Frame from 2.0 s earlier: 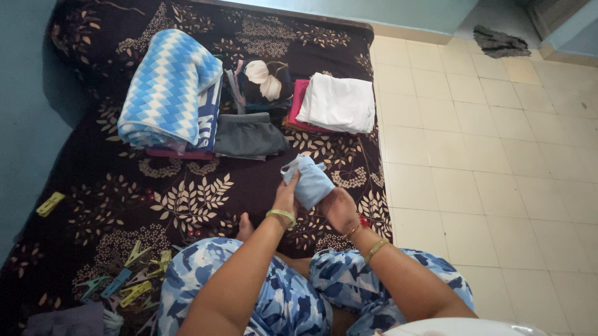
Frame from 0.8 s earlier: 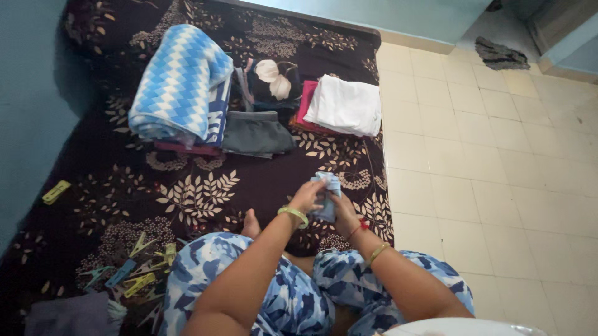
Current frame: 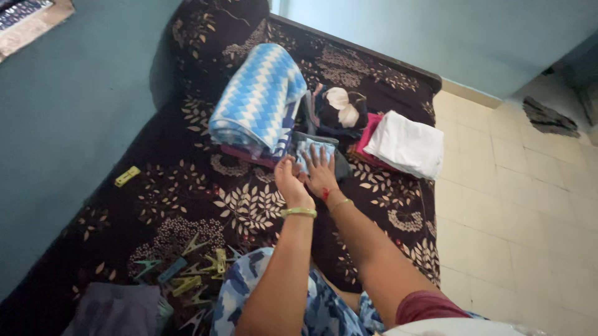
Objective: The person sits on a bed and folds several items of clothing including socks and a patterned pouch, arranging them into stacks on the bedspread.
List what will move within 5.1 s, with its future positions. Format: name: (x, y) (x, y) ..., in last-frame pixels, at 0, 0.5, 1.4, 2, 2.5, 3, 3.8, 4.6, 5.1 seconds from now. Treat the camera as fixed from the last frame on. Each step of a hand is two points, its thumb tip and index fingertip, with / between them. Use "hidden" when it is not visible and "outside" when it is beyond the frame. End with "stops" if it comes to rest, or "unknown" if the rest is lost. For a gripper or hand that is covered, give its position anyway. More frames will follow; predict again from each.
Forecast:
grey-green folded garment: (165, 311) (165, 311) (165, 311) (180, 269) (195, 227) (341, 255) (360, 266) (408, 267) (389, 282)
greyish purple garment: (117, 310) (117, 310) (117, 310) (120, 304) (219, 205) (366, 250) (342, 257) (331, 242) (258, 180)
pink patterned garment: hidden hidden hidden hidden hidden hidden hidden (386, 315) (321, 220)
dark teal folded garment: hidden hidden hidden hidden hidden hidden (376, 286) (371, 275) (286, 197)
left hand: (286, 162)/(289, 159) (294, 161)/(296, 158) (194, 335)/(174, 321) outside (202, 312)/(193, 292) (372, 305)/(371, 294) (379, 302)/(375, 286) (373, 300)/(374, 287) (309, 213)/(304, 204)
right hand: (308, 173)/(306, 149) (322, 225)/(312, 200) (379, 330)/(390, 298) outside/(400, 306) (392, 334)/(402, 303) outside/(428, 330) (388, 333)/(400, 307) (452, 316)/(440, 303) (437, 321)/(422, 312)

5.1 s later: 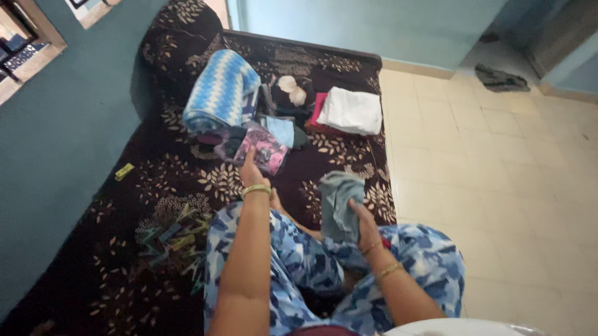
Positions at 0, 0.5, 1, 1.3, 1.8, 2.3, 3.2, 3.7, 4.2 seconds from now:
grey-green folded garment: (341, 205) (311, 178) (277, 127) (281, 134) stops
greyish purple garment: (227, 149) (224, 153) (221, 153) (228, 153) (315, 163) (328, 173) (299, 158) (328, 178) (338, 157)
pink patterned garment: (263, 150) (265, 157) (264, 162) (269, 162) (340, 190) (337, 195) (328, 219) stops
dark teal folded garment: (236, 140) (232, 143) (230, 146) (238, 147) (329, 164) (334, 170) (321, 167) (355, 180) (352, 191)
left hand: (254, 148)/(253, 145) (246, 147)/(246, 148) (246, 148)/(245, 150) (252, 152)/(249, 152) (333, 178)/(331, 174) (338, 177)/(339, 178) (312, 165)/(315, 164) (325, 179)/(328, 183) (332, 179)/(335, 164)
right hand: (356, 203)/(346, 201) (316, 172)/(312, 167) (268, 147)/(259, 125) (282, 162)/(275, 147) (353, 200)/(354, 186) (337, 194)/(340, 185) (353, 182)/(358, 173) (358, 183)/(365, 178) (360, 185)/(357, 182)

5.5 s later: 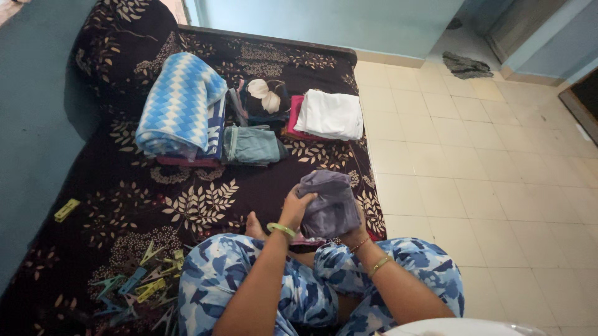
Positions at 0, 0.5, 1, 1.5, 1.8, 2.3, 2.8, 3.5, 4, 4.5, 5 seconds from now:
grey-green folded garment: (252, 145) (252, 145) (254, 140) (212, 111) (186, 110) (240, 101) (255, 133) stops
greyish purple garment: (329, 203) (322, 206) (315, 213) (301, 164) (250, 127) (257, 158) stops
pink patterned garment: (306, 240) (306, 240) (306, 240) (306, 240) (306, 240) (306, 240) (306, 240) (307, 221) (309, 222) (315, 239) (340, 246)
left hand: (314, 193)/(307, 184) (289, 174)/(288, 165) (260, 148)/(261, 138) (203, 114)/(205, 112) (174, 114)/(168, 109) (240, 115)/(239, 96) (265, 154)/(262, 133) (315, 240)/(313, 232) (309, 229)/(304, 225) (309, 246)/(311, 241) (345, 274)/(340, 263)
right hand: (349, 195)/(333, 192) (331, 204)/(323, 202) (325, 207)/(318, 208) (303, 162)/(304, 155) (250, 149)/(240, 123) (284, 165)/(296, 148) (295, 171)/(302, 154) (353, 255)/(353, 238) (351, 263)/(352, 244) (349, 262)/(347, 255) (372, 255)/(370, 245)

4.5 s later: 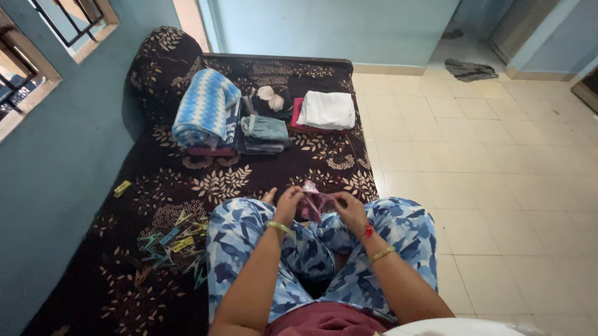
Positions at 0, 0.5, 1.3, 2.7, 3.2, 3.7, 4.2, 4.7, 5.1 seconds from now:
pink patterned garment: (315, 203) (334, 203) (312, 196) (310, 179) (311, 174) stops
left hand: (303, 194)/(305, 190) (328, 205)/(325, 201) (292, 190)/(292, 181) (287, 195)/(289, 193) (290, 165)/(282, 165) (288, 171)/(292, 158) (292, 169)/(289, 154) (293, 184)/(293, 159) (289, 173)/(288, 169)
right hand: (334, 202)/(333, 197) (349, 190)/(348, 183) (347, 193)/(346, 181) (343, 186)/(342, 185) (337, 164)/(337, 164) (334, 168)/(330, 162) (336, 166)/(333, 162) (329, 174)/(332, 162) (330, 175)/(332, 174)

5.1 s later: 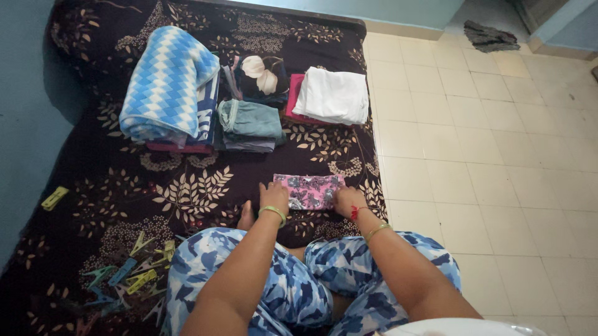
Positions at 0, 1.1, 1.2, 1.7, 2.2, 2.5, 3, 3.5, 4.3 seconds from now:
pink patterned garment: (310, 191) (316, 196) (316, 195) (324, 197) (310, 198) (310, 199) (314, 199) (308, 183) (228, 108)
left hand: (284, 197)/(283, 190) (289, 197)/(295, 185) (291, 198)/(294, 185) (298, 202)/(306, 186) (299, 200)/(304, 188) (303, 203)/(295, 181) (310, 193)/(310, 189) (306, 177)/(305, 168) (244, 142)/(243, 142)
right hand: (336, 203)/(338, 199) (338, 188)/(339, 193) (334, 194)/(338, 195) (345, 179)/(352, 173) (312, 199)/(312, 191) (314, 196)/(312, 188) (320, 197)/(327, 191) (319, 181)/(305, 179) (234, 124)/(233, 110)

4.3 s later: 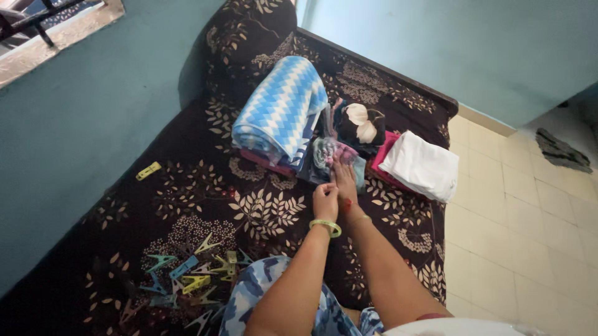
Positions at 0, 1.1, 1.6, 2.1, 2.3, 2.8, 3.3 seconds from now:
pink patterned garment: (335, 153) (348, 171) stops
left hand: (335, 188)/(333, 187) (293, 315)/(290, 302) outside outside outside outside outside
right hand: (333, 168)/(337, 155) (335, 314)/(338, 295) (347, 319)/(350, 300) outside/(366, 323) outside/(368, 327) outside/(366, 325) outside

